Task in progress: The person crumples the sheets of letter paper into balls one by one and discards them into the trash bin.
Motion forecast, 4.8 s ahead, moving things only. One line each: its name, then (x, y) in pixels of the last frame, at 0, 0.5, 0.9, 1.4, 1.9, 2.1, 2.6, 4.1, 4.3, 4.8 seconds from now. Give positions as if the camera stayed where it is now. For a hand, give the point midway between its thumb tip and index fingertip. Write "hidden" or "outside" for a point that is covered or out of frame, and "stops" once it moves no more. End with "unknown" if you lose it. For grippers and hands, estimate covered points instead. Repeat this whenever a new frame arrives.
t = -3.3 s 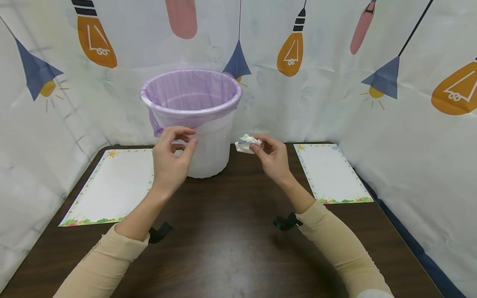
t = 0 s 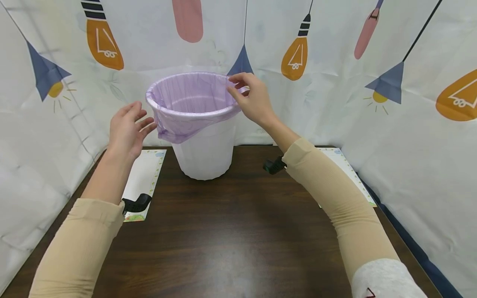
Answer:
white letter paper with colorful border: (138, 182) (138, 182) (138, 182) (126, 186) (131, 188) (133, 192) (142, 198) (191, 220) (196, 222) (215, 220)
left hand: (130, 101) (133, 140) (124, 159) (124, 178) (123, 189) (127, 191) (136, 196) (183, 229) (191, 230) (208, 227)
right hand: (221, 83) (238, 96) (246, 114) (246, 135) (245, 144) (244, 146) (241, 154) (239, 184) (238, 188) (241, 194)

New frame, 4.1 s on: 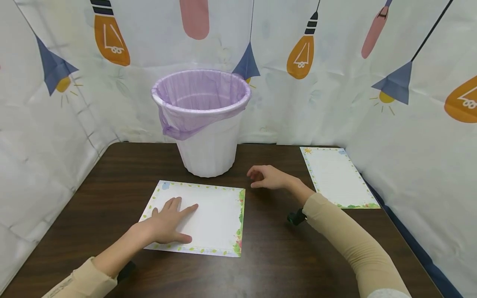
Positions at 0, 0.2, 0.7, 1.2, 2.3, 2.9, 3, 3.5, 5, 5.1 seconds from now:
white letter paper with colorful border: (195, 216) (200, 218) (218, 216) (228, 211) (232, 208) (233, 207) (234, 207) (241, 203) (233, 208) (233, 209)
left hand: (186, 225) (194, 227) (211, 224) (222, 219) (227, 218) (219, 216) (214, 215) (196, 202) (193, 199) (194, 199)
right hand: (242, 182) (242, 186) (244, 192) (250, 194) (257, 185) (257, 192) (259, 191) (267, 187) (254, 189) (251, 191)

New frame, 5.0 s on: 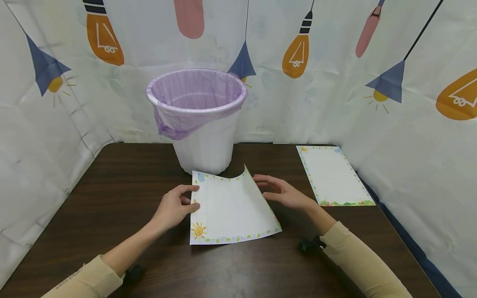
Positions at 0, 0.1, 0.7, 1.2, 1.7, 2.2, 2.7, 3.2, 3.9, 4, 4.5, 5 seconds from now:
white letter paper with colorful border: (230, 208) (230, 209) (230, 209) (235, 203) (241, 194) (240, 192) (238, 189) (232, 187) (228, 189) (227, 190) (227, 195) (230, 195)
left hand: (189, 199) (191, 199) (200, 198) (205, 187) (217, 193) (222, 190) (219, 187) (215, 185) (214, 186) (214, 187) (218, 191) (222, 191)
right hand: (251, 188) (247, 190) (234, 193) (234, 186) (233, 175) (236, 172) (230, 177) (236, 169) (235, 192) (234, 193) (227, 194) (225, 196)

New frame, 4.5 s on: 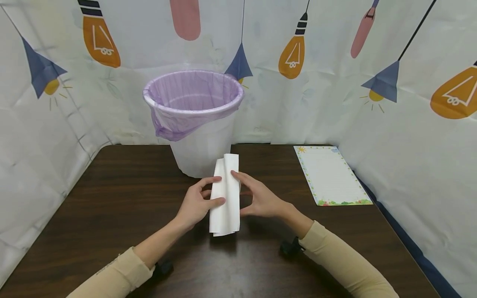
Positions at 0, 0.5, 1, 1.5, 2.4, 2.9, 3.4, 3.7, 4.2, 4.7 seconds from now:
white letter paper with colorful border: (225, 195) (228, 195) (237, 188) (241, 178) (227, 172) (228, 171) (232, 170) (231, 170) stops
left hand: (216, 191) (219, 192) (221, 187) (223, 183) (213, 165) (216, 168) (221, 171) (221, 173) (217, 169) (216, 174)
right hand: (225, 195) (223, 197) (234, 186) (235, 180) (219, 187) (225, 174) (223, 177) (222, 178) (227, 168) (224, 171)

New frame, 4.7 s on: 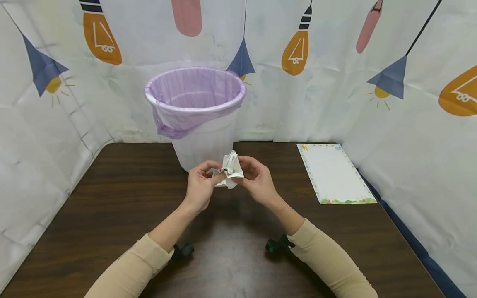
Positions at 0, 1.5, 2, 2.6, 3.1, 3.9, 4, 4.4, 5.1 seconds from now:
left hand: (218, 173) (227, 170) (220, 166) (221, 161) (222, 166) (220, 169) (220, 170) (222, 171) (219, 167)
right hand: (226, 170) (233, 177) (225, 176) (229, 171) (229, 173) (225, 168) stops

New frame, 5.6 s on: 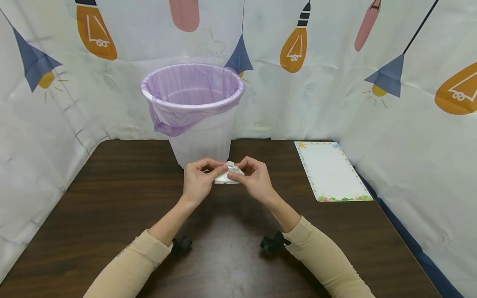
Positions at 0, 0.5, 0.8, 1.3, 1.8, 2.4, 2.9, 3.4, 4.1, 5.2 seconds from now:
white letter paper with colorful border: (229, 173) (230, 173) (238, 165) (238, 164) (232, 161) (231, 160) (230, 160) (230, 163) (222, 159) (225, 159)
left hand: (217, 168) (219, 164) (219, 167) (226, 168) (224, 161) (223, 162) (224, 162) (226, 164) (213, 156) (217, 156)
right hand: (223, 174) (226, 174) (237, 167) (234, 165) (229, 162) (228, 161) (224, 162) (225, 166) (219, 170) (222, 158)

